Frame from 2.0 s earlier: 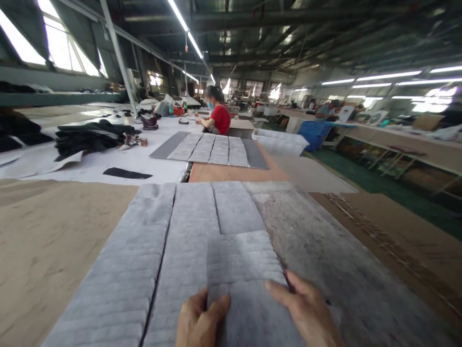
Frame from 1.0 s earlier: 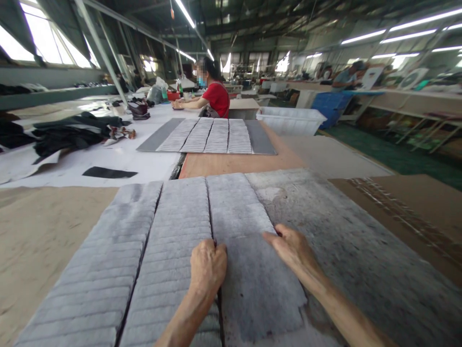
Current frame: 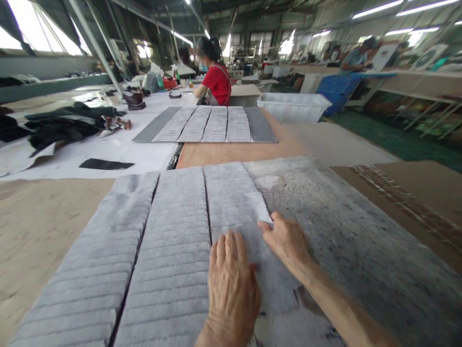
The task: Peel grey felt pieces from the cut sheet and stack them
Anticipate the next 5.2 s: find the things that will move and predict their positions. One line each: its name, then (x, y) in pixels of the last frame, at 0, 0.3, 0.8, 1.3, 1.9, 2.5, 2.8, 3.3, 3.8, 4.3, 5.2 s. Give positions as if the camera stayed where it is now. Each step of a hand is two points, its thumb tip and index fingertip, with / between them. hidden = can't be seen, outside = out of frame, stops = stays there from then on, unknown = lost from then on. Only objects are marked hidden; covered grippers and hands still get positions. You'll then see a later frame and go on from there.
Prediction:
stack of grey felt pieces: (256, 249) (254, 249) (254, 255) (251, 254) (251, 254) (250, 259) stops
left hand: (240, 259)/(236, 234) (254, 272)/(244, 242) (230, 255)/(233, 239) (222, 241)/(224, 232) (215, 232)/(214, 234) (214, 233)/(215, 236) (214, 234)/(216, 237) (215, 233)/(216, 227) (214, 233)/(212, 240) (214, 234)/(212, 239) (205, 276)/(228, 242)
right hand: (264, 222)/(270, 224) (262, 223)/(264, 219) (256, 229)/(254, 223) (257, 229)/(262, 224) (265, 224)/(264, 228) (265, 227)/(267, 231) (264, 227)/(268, 231) (265, 229)/(267, 223) (263, 223)/(277, 231) (265, 226)/(274, 232) (266, 227)/(258, 226)

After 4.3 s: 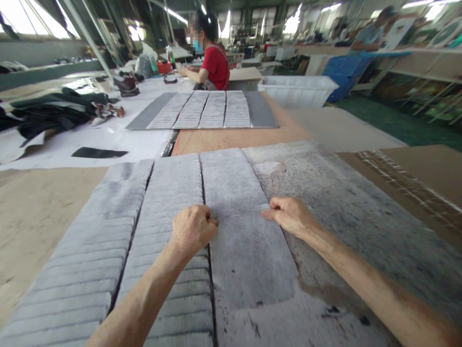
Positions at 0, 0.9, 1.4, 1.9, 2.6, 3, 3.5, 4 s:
left hand: (211, 220)/(210, 224) (201, 261)/(225, 227) (216, 257)/(226, 226) (215, 219)/(218, 213) (213, 216)/(208, 224) (214, 216)/(209, 225) (212, 218)/(209, 225) (213, 217)/(215, 202)
right hand: (264, 212)/(274, 217) (265, 212)/(257, 212) (266, 213)/(257, 212) (262, 210)/(258, 197) (262, 208)/(271, 209) (262, 210)/(278, 217) (261, 211)/(277, 218) (264, 211)/(256, 196)

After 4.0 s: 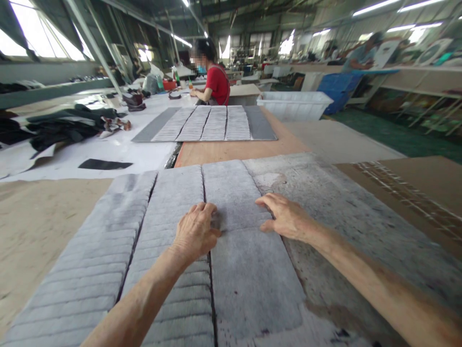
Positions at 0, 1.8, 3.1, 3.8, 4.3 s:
left hand: (214, 230)/(216, 214) (214, 232)/(210, 236) (244, 269)/(244, 234) (245, 274)/(243, 234) (246, 276)/(244, 235)
right hand: (264, 224)/(257, 208) (262, 212)/(271, 219) (262, 222)/(275, 219) outside/(242, 303) outside/(249, 338)

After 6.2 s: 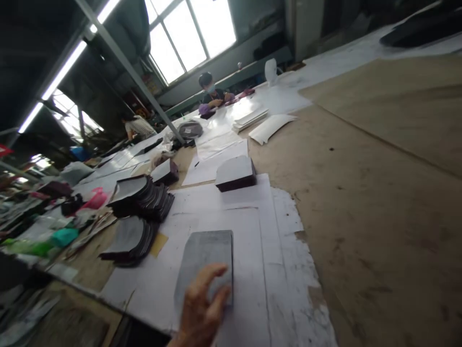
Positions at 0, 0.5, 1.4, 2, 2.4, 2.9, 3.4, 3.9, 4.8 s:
stack of grey felt pieces: (204, 265) (204, 272) (217, 278) (201, 291) (196, 280) (208, 290) (209, 289) (202, 290) (206, 307)
left hand: (228, 286)/(227, 272) (191, 258)/(183, 254) (208, 263)/(207, 247) (194, 262)/(203, 256) (191, 261)/(204, 252) (197, 266)/(207, 253) (196, 264)/(211, 253) (197, 269)/(205, 256) (193, 277)/(200, 263)

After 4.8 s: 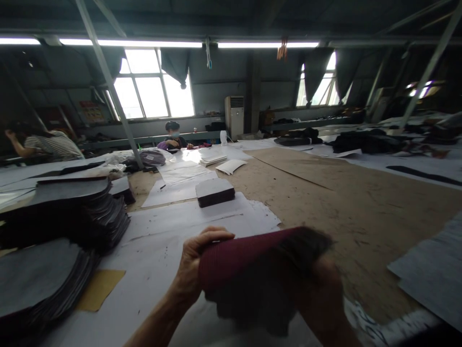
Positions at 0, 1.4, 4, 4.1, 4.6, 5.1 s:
stack of grey felt pieces: (256, 275) (242, 297) (245, 278) (244, 281) stops
left hand: (230, 252)/(232, 238) (223, 274)/(206, 251) (225, 262)/(218, 241) (218, 253)/(217, 239) (214, 243)/(213, 249) (211, 245)/(212, 253)
right hand: (271, 257)/(266, 246) (259, 268)/(272, 250) (260, 250)/(266, 258) (260, 250)/(266, 259) (261, 252)/(274, 260) (263, 253)/(275, 259)

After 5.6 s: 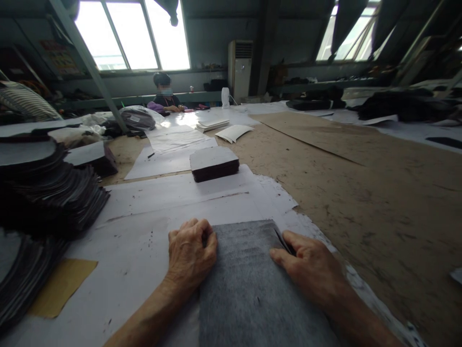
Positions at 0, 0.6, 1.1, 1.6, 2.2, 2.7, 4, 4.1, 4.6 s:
stack of grey felt pieces: (251, 283) (254, 291) (255, 292) (256, 293) (256, 295) (258, 304) (259, 305) stops
left hand: (210, 234)/(210, 241) (219, 247)/(216, 239) (218, 244)/(210, 250) (213, 244)/(208, 253) (214, 244)/(211, 253) (216, 252)/(213, 242) (211, 258)/(205, 269) (211, 258)/(205, 270) (210, 251)/(205, 244)
right hand: (278, 248)/(291, 258) (272, 251)/(275, 230) (275, 245)/(295, 260) (282, 249)/(303, 263) (285, 251)/(300, 263) (284, 247)/(286, 235) (283, 255)/(295, 263) (284, 255)/(295, 264) (289, 253)/(289, 244)

